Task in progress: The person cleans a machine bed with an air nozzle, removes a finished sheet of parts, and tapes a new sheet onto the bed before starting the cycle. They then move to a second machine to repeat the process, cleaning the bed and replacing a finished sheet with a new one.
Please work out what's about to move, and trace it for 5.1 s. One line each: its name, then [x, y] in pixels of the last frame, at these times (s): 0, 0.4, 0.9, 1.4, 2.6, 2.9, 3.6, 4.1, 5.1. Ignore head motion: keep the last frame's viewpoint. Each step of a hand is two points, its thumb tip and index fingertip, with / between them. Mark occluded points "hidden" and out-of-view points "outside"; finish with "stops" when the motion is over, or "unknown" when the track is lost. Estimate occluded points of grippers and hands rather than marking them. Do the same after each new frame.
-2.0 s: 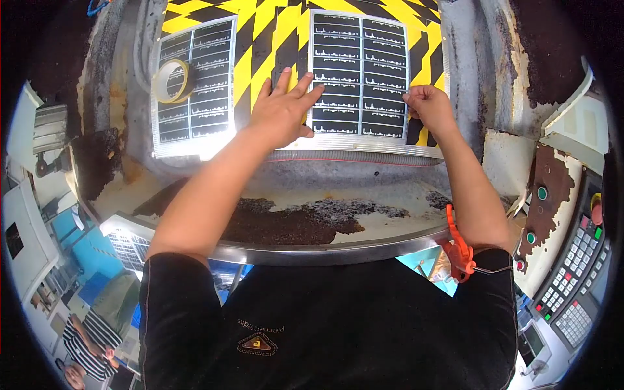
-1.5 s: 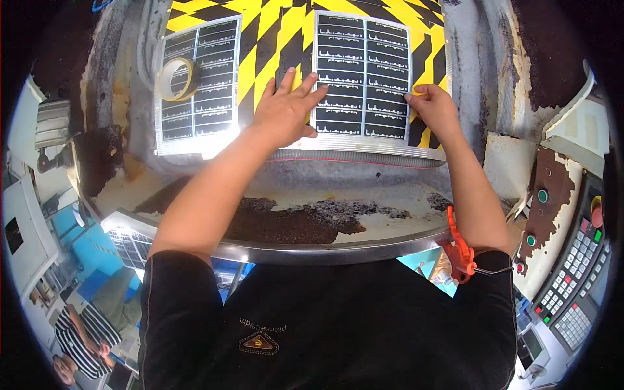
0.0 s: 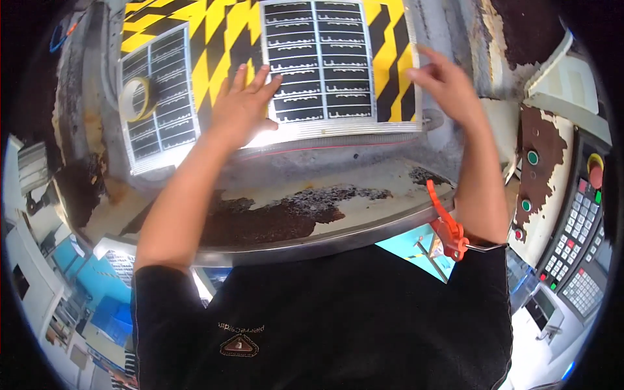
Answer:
roll of yellowish tape: [137, 98] [137, 98] [137, 98] hidden [130, 273] [156, 278] [170, 295] stops
right hand: [414, 76]/[419, 52] [530, 155]/[537, 153] [544, 182]/[549, 177] [545, 277]/[541, 273] [393, 172]/[395, 171] [365, 215]/[368, 209] [353, 261]/[355, 254] [360, 269]/[360, 263] [353, 312]/[354, 310]

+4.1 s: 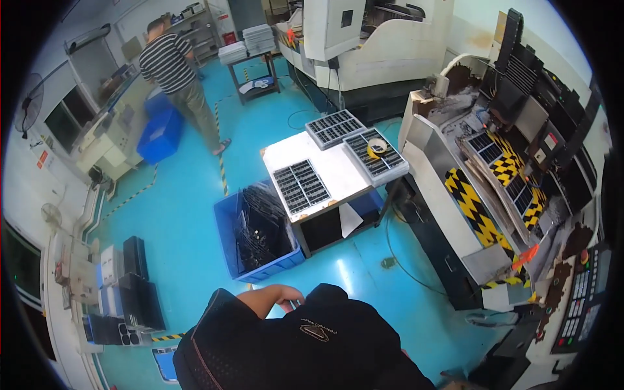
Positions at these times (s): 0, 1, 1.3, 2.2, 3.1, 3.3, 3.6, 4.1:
left hand: [304, 302]/[305, 305] [224, 311]/[222, 313] [234, 312]/[234, 311] [187, 330]/[190, 328] [179, 308]/[182, 308] [175, 314]/[178, 313] [167, 320]/[169, 319] [174, 317]/[177, 315]
right hand: [383, 348]/[383, 348] [320, 372]/[319, 374] [302, 369]/[303, 370] outside outside [223, 384]/[224, 386] [223, 388]/outside [214, 384]/[213, 385]

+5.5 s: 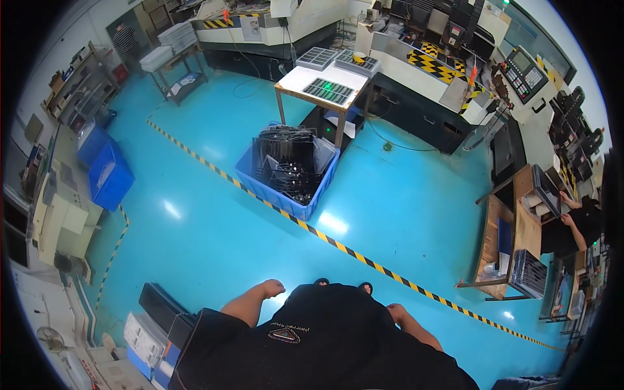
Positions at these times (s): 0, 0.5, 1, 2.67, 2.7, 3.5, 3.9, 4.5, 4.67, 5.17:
left hand: [285, 290]/[283, 292] [285, 289]/[283, 290] [283, 291]/[280, 292] [296, 289]/[292, 293] [297, 287]/[293, 291] [401, 301]/[398, 296] [416, 313]/[407, 310] [496, 279]/[489, 278] [507, 287]/[500, 286] [511, 311]/[502, 308]
right hand: [385, 308]/[383, 313] [386, 309]/[384, 312] [384, 307]/[385, 312] [387, 334]/[387, 336] [386, 337]/[388, 338] [420, 378]/[419, 380] [410, 370]/[408, 370] [448, 363]/[444, 364] [446, 365]/[442, 366] [482, 382]/[477, 383]

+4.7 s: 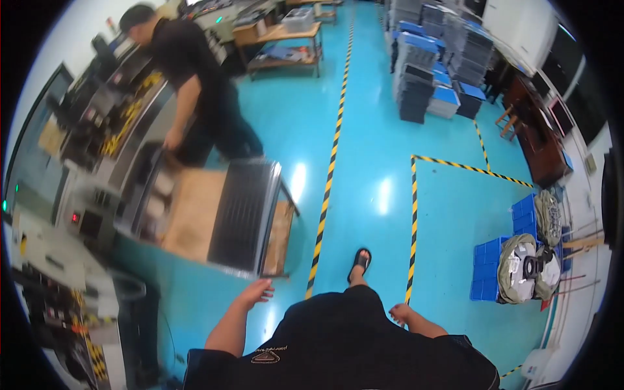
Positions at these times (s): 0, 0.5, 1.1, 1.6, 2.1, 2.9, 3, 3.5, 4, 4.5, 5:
left hand: [270, 281]/[271, 283] [307, 224]/[303, 235] [308, 124]/[305, 134] [321, 103]/[318, 110] [329, 78]/[326, 83] [341, 50]/[342, 54] [340, 48]/[340, 51] [328, 31]/[328, 33] [335, 30]/[335, 33] [327, 26]/[326, 28] [321, 20]/[321, 23]
right hand: [389, 312]/[390, 316] [418, 216]/[418, 225] [410, 165]/[414, 175] [406, 111]/[411, 117] [406, 100]/[407, 102] [388, 47]/[389, 48] [382, 42]/[383, 43] [376, 39]/[377, 41] [368, 24]/[369, 26] [359, 23]/[360, 25] [350, 22]/[351, 23]

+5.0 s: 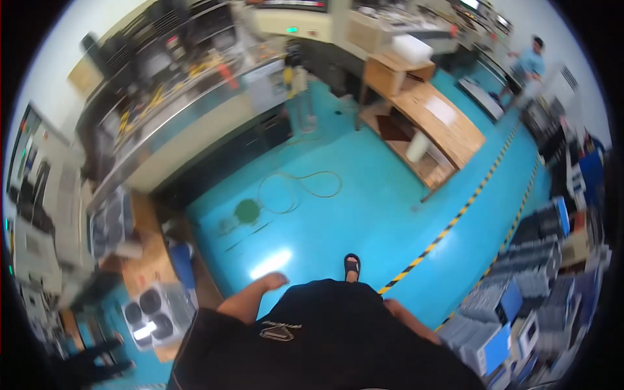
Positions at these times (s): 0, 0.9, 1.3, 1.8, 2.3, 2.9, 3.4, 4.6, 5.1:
orange air blow gun: [227, 75] [227, 75] [227, 75] [227, 75] [227, 75] [227, 75] [190, 119] [167, 168] [149, 172]
left hand: [288, 283]/[285, 285] [296, 283]/[297, 287] [306, 290]/[303, 293] [303, 301]/[303, 304] [257, 287]/[259, 289] [246, 293]/[250, 295] [225, 268]/[228, 270] [130, 243]/[129, 243] [121, 241]/[114, 250]
right hand: [378, 307]/[377, 310] [387, 251]/[391, 253] [401, 252]/[402, 255] [394, 254]/[397, 253] [345, 231]/[349, 232] [259, 101]/[272, 90] [207, 125]/[213, 127] [183, 175]/[193, 175] [167, 188]/[172, 186]

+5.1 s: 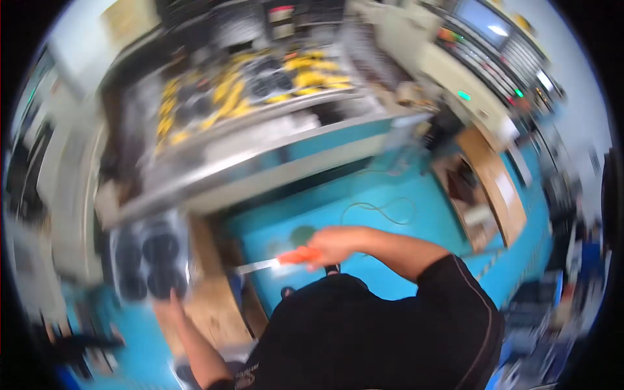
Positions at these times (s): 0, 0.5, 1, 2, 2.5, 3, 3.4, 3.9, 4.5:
orange air blow gun: [300, 255] [369, 114] [372, 112] [370, 123] [368, 119] stops
sheet with four black ovals: [149, 261] [155, 237] [171, 224] [149, 267] stops
left hand: [171, 285]/[155, 289] [191, 257]/[171, 254] [196, 270]/[166, 258] [201, 273]/[168, 260] [207, 277]/[169, 259] stops
right hand: [313, 271]/[310, 262] [356, 125]/[364, 112] [368, 139]/[363, 119] [365, 136]/[367, 130] [363, 138]/[365, 126] [369, 145]/[362, 122] stops

